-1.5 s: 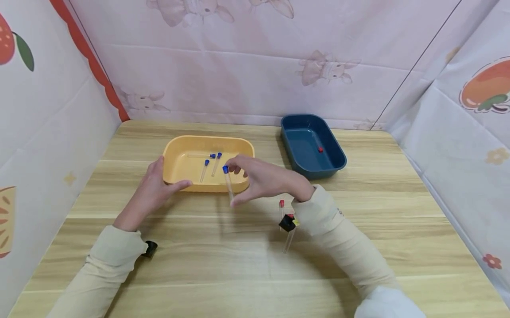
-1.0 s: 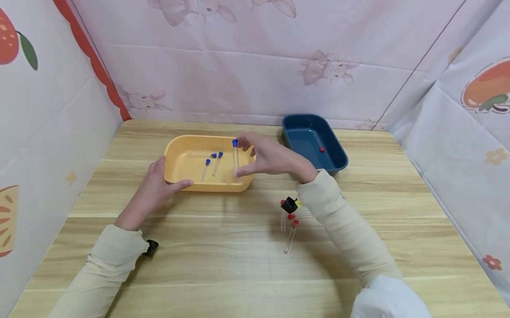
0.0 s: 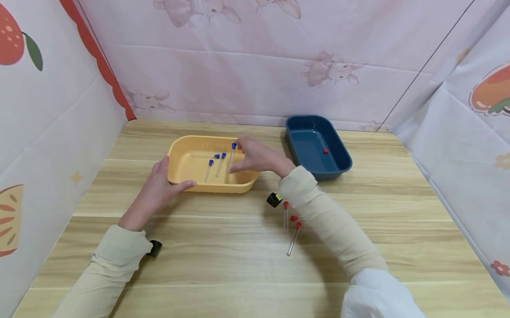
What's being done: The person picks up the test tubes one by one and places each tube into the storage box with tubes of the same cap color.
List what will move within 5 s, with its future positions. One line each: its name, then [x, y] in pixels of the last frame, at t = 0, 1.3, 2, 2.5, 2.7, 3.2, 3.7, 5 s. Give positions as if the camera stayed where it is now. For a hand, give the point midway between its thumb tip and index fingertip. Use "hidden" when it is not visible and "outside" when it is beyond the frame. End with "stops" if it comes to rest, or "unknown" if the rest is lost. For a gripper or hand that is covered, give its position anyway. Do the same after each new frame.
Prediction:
right hand: [228, 159] [225, 163] [229, 153] [252, 139] [266, 135] [292, 141] [321, 147] [343, 161]

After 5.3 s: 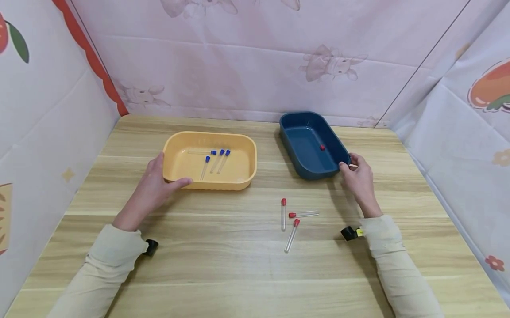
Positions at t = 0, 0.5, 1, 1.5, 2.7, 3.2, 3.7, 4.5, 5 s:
dark blue storage box: [314, 145] [311, 152] [314, 161] stops
right hand: [342, 158] [346, 157] [350, 153] [349, 150] [353, 162] [349, 169] stops

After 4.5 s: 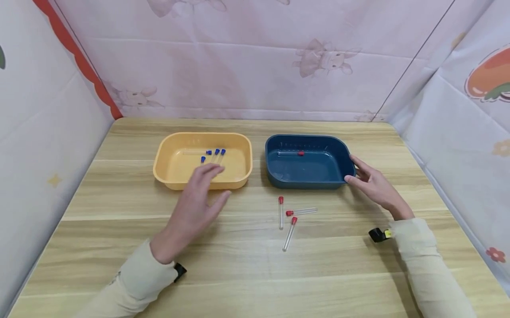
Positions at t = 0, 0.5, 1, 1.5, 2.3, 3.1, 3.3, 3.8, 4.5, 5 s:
red-capped test tube: [280, 213] [280, 213] [280, 213] [280, 213] [281, 213] [277, 218] [276, 216] [278, 199] [301, 169] [312, 158]
left hand: [224, 180] [262, 205] [274, 209] [278, 209] [280, 211] [276, 219] [274, 219] [277, 201] [299, 171] [309, 163]

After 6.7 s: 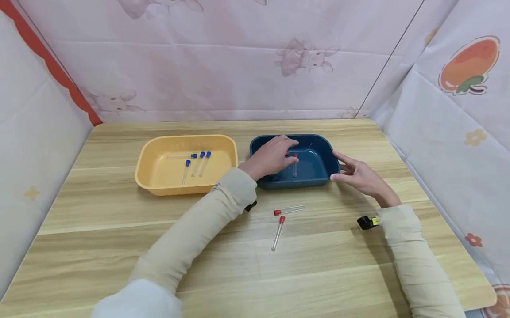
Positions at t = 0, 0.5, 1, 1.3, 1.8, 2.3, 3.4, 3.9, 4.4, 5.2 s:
red-capped test tube: [278, 233] [278, 233] [278, 233] [278, 233] [278, 233] [278, 233] [277, 234] [271, 238] [260, 231] [247, 209]
left hand: [295, 152] [289, 170] [280, 202] [277, 218] [276, 230] [277, 232] [276, 237] [271, 237] [260, 233] [246, 210]

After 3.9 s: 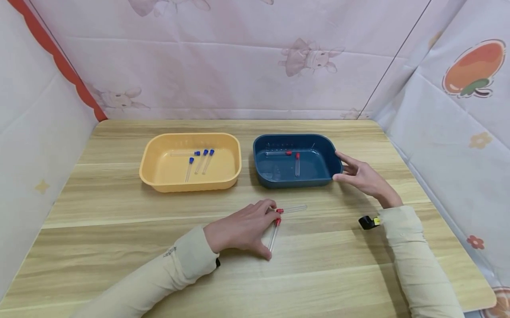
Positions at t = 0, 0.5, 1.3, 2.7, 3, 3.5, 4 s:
red-capped test tube: [274, 236] [263, 229] [251, 207] [267, 157] [273, 154] [280, 154] [280, 157]
left hand: [274, 235] [263, 231] [250, 208] [265, 158] [271, 155] [278, 155] [279, 159]

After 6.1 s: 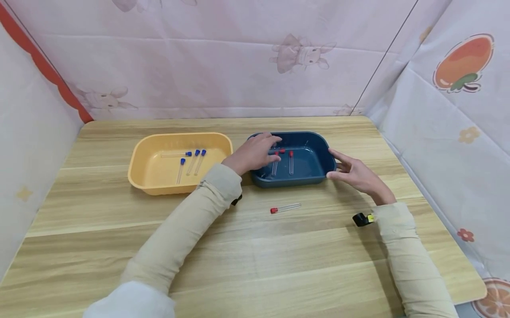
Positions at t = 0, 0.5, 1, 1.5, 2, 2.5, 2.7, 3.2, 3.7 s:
red-capped test tube: [285, 208] [285, 208] [285, 208] [285, 208] [287, 207] [286, 210] [287, 213] [287, 219] hidden
left hand: [278, 150] [289, 157] [290, 177] [288, 198] [288, 205] [283, 210] [284, 214] [284, 222] [290, 215]

